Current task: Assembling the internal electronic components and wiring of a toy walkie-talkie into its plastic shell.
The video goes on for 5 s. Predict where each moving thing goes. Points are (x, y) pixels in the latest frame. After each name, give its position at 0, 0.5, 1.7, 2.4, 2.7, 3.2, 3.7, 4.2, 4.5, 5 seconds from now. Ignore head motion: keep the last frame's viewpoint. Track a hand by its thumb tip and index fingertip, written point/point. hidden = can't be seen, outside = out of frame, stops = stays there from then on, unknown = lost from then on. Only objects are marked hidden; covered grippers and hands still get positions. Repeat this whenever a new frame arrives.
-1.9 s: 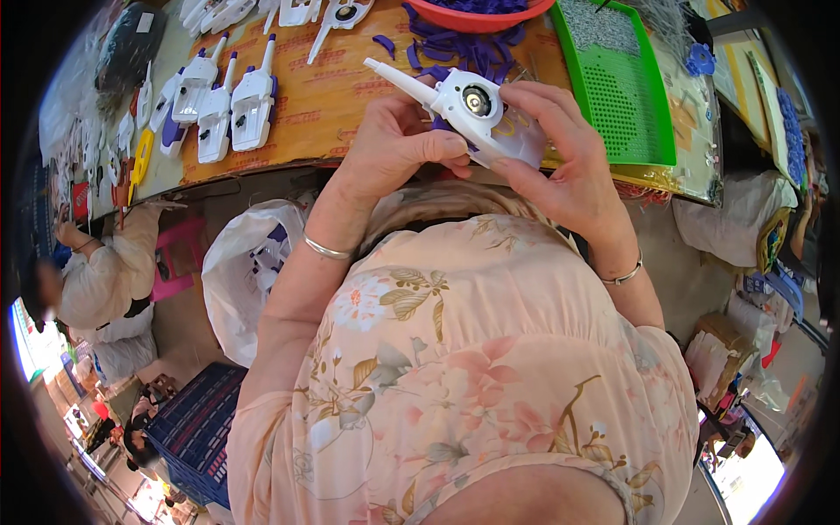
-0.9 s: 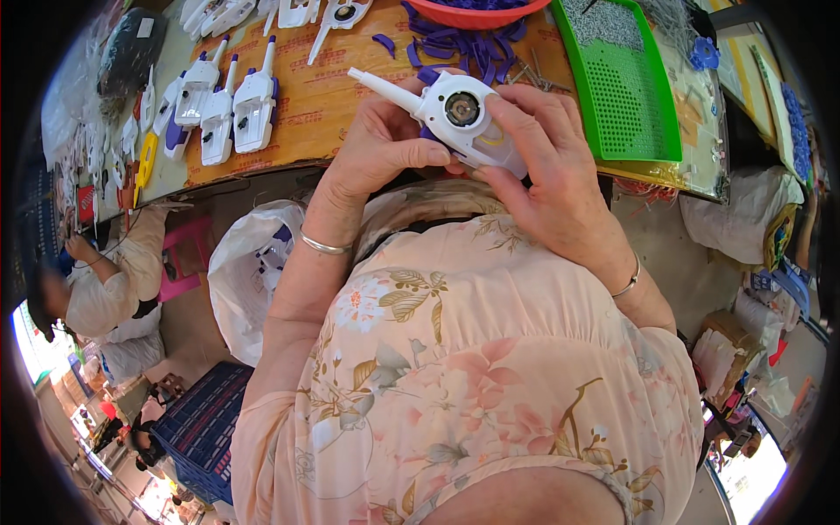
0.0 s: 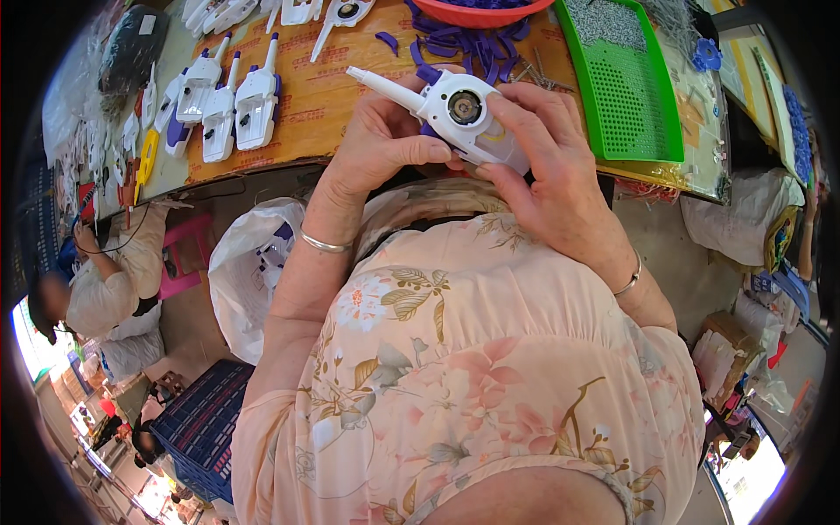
white walkie-talkie shell half with speaker: (469, 118) (464, 117) (465, 116) (464, 117) (466, 116) (466, 116) (466, 113) (466, 114) (466, 114) (490, 95)
white walkie-talkie shell half with circuit board and purple buttons: (455, 135) (451, 136) (451, 134) (451, 135) (453, 136) (453, 136) (449, 132) (449, 129) (450, 133) (454, 112)
left hand: (452, 150)/(457, 80) (444, 149)/(453, 81) (444, 147)/(451, 91) (448, 148)/(455, 85) (450, 148)/(455, 86) (450, 143)/(451, 92) (445, 144)/(445, 91) (444, 139)/(446, 98) (446, 144)/(444, 89) (453, 135)/(452, 91)

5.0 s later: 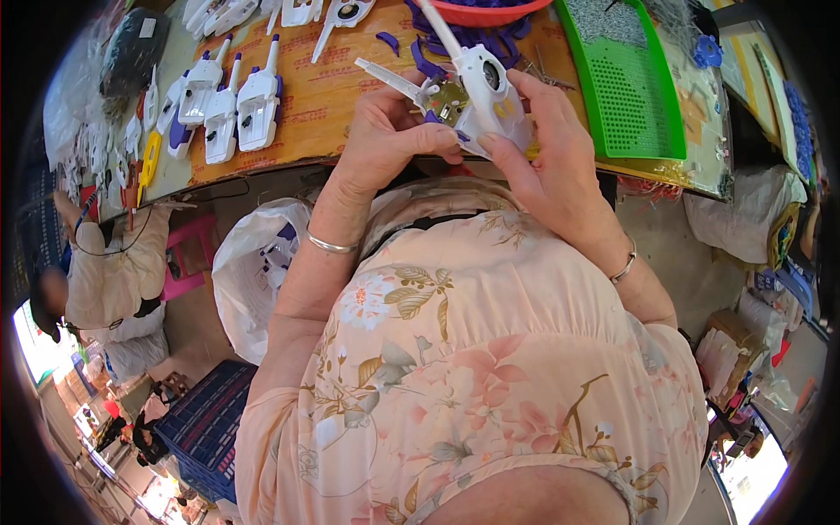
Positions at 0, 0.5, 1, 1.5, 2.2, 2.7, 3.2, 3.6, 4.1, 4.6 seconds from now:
white walkie-talkie shell half with speaker: (491, 94) (476, 71) (450, 63) (453, 64) (453, 66) (445, 65) (489, 81) (499, 89) (497, 75) (485, 97)
white walkie-talkie shell half with circuit board and purple buttons: (455, 112) (455, 107) (445, 104) (451, 108) (445, 108) (437, 105) (472, 117) (471, 114) (467, 118) (465, 121)
right hand: (499, 143)/(518, 79) (469, 109)/(467, 94) (463, 112)/(454, 104) (467, 104)/(458, 96) (456, 112)/(469, 111) (449, 108)/(455, 101) (514, 68)/(521, 50) (525, 110)/(528, 94) (532, 98)/(534, 99) (491, 138)/(500, 82)

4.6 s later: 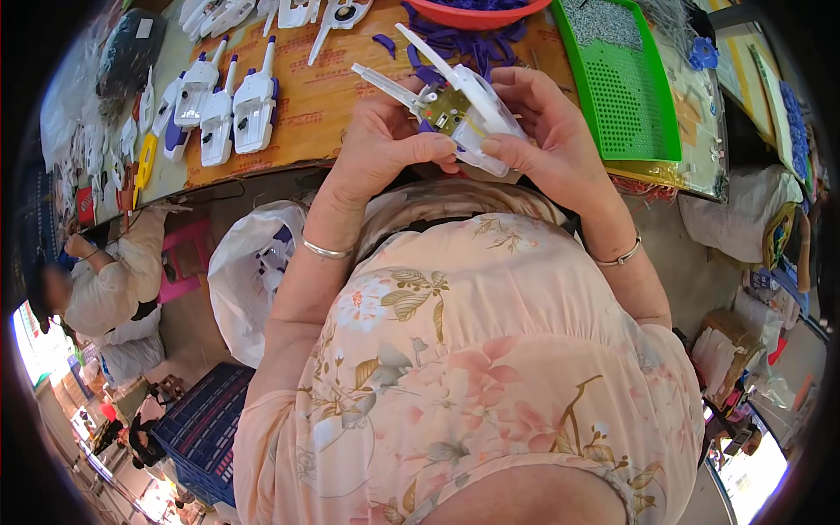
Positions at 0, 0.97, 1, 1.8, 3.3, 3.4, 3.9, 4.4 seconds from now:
white walkie-talkie shell half with speaker: (480, 100) (485, 85) (485, 85) (501, 91) (512, 103) (512, 102) (510, 103) (541, 113)
white walkie-talkie shell half with circuit board and purple buttons: (461, 123) (471, 121) (472, 121) (484, 121) (491, 121) (491, 121) (488, 123) (501, 137)
left hand: (454, 143)/(455, 94) (486, 152)/(477, 107) (485, 152)/(477, 107) (493, 161)/(485, 105) (505, 161)/(499, 107) (511, 159)/(497, 124) (506, 160)/(495, 127) (497, 169)/(503, 95)
right hand: (487, 141)/(495, 84) (484, 129)/(495, 125) (484, 129)/(495, 125) (502, 135)/(503, 125) (511, 143)/(510, 133) (510, 143)/(511, 132) (506, 145)/(506, 132) (529, 106)/(519, 88)

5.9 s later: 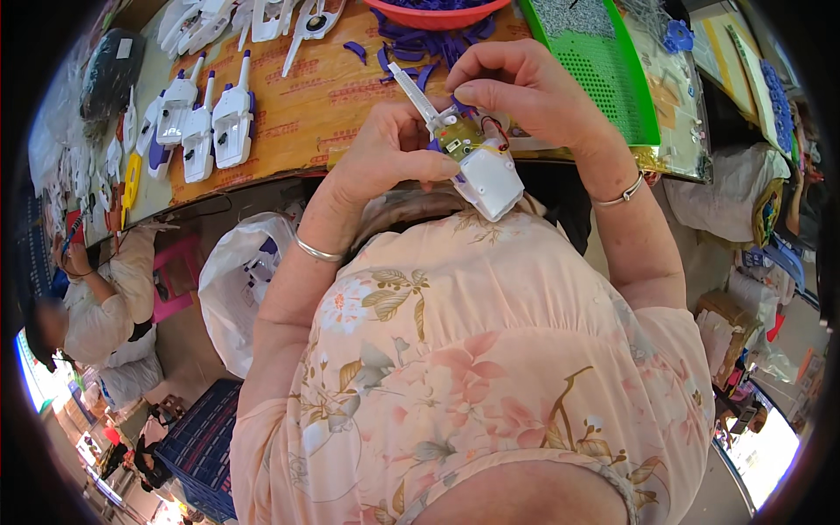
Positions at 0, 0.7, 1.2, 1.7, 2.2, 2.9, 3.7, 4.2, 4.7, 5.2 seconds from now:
white walkie-talkie shell half with speaker: (528, 142) (528, 142) (528, 142) (528, 142) (528, 142) (528, 142) (528, 142) (528, 142) (528, 142) (489, 98)
white walkie-talkie shell half with circuit board and purple buttons: (471, 157) (469, 157) (469, 155) (467, 157) (467, 164) (463, 163) (462, 164) (465, 169) (452, 149) (434, 122)
left hand: (455, 165)/(464, 135) (448, 164)/(455, 137) (448, 167)/(461, 134) (442, 168)/(455, 135) (439, 178)/(457, 139) (440, 171)/(452, 140) (438, 170)/(451, 141) (441, 175)/(453, 140) (427, 157)/(433, 132) (403, 138)/(408, 111)
right hand: (459, 94)/(453, 94) (458, 93)/(446, 88) (456, 89)/(446, 95) (454, 89)/(442, 97) (454, 100)/(441, 107) (449, 96)/(436, 104) (450, 92)/(441, 103) (445, 96)/(440, 106) (496, 80)/(494, 67) (519, 99)/(518, 111)

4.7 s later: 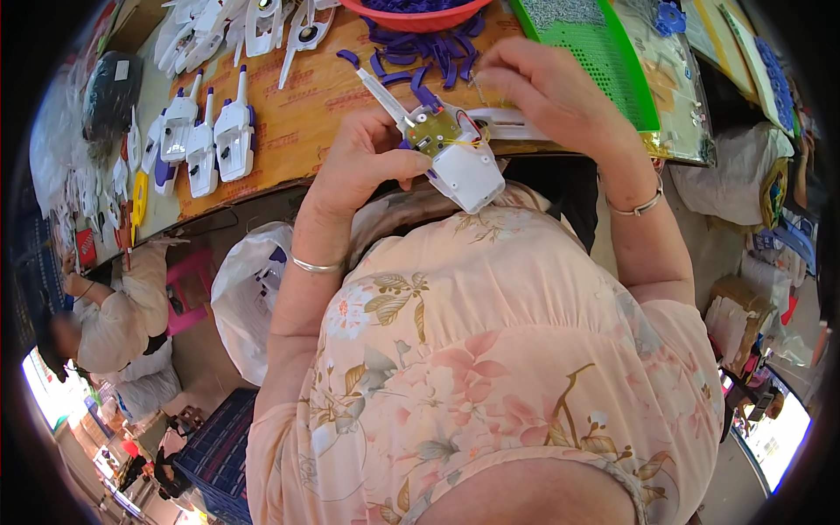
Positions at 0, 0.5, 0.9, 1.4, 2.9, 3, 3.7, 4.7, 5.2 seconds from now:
white walkie-talkie shell half with speaker: (509, 125) (483, 96) (494, 61) (486, 73) (455, 108) (455, 108) (457, 107) (452, 109) (448, 112)
white walkie-talkie shell half with circuit board and purple buttons: (450, 150) (430, 124) (438, 111) (451, 114) (439, 127) stops
left hand: (425, 159)/(430, 134) (401, 142)/(404, 115) (411, 121)/(418, 97) (436, 125)/(432, 84) (436, 139)/(430, 80) (436, 139)/(430, 80) (435, 136)/(425, 75) (435, 137)/(423, 79) (446, 140)/(424, 89)
right hand: (487, 77)/(485, 64) (512, 94)/(513, 107) (536, 79)/(522, 87) (498, 100)/(486, 61) (463, 153)/(467, 70) (463, 154)/(465, 70) (468, 148)/(477, 74) (465, 144)/(467, 81) (468, 147)/(465, 85)

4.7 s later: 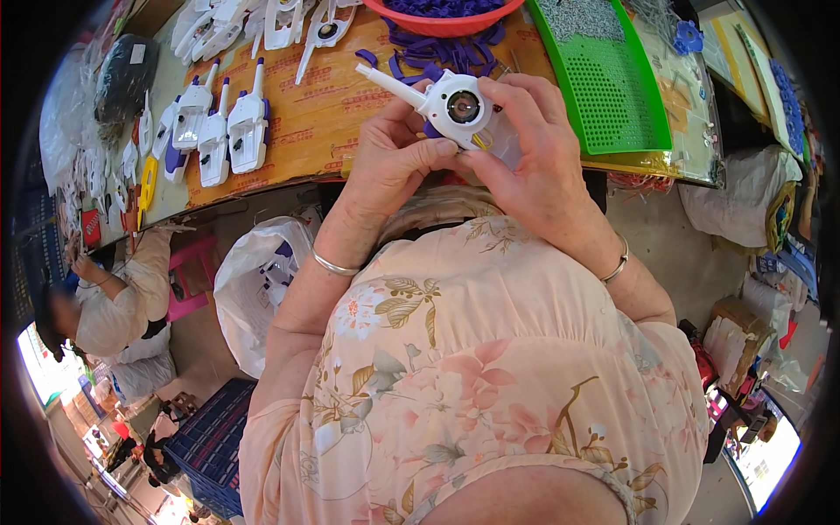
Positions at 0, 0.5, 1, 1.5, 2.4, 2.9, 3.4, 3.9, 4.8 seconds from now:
white walkie-talkie shell half with speaker: (469, 117) (464, 119) (465, 116) (460, 116) (441, 106) (455, 98) (462, 97) (462, 98) (454, 110)
left hand: (450, 143)/(440, 84) (460, 146)/(441, 94) (462, 143)/(452, 101) (468, 139)/(458, 105) (426, 99)/(433, 88) (419, 105)/(443, 86) (429, 108)/(445, 86) (439, 110)/(446, 81) (452, 123)/(445, 91)
right hand: (479, 152)/(485, 89) (481, 155)/(482, 93) (465, 155)/(480, 93) (467, 155)/(477, 92) (479, 150)/(479, 94) (478, 138)/(489, 87) (483, 137)/(495, 90) (485, 139)/(498, 92) (481, 151)/(494, 104)

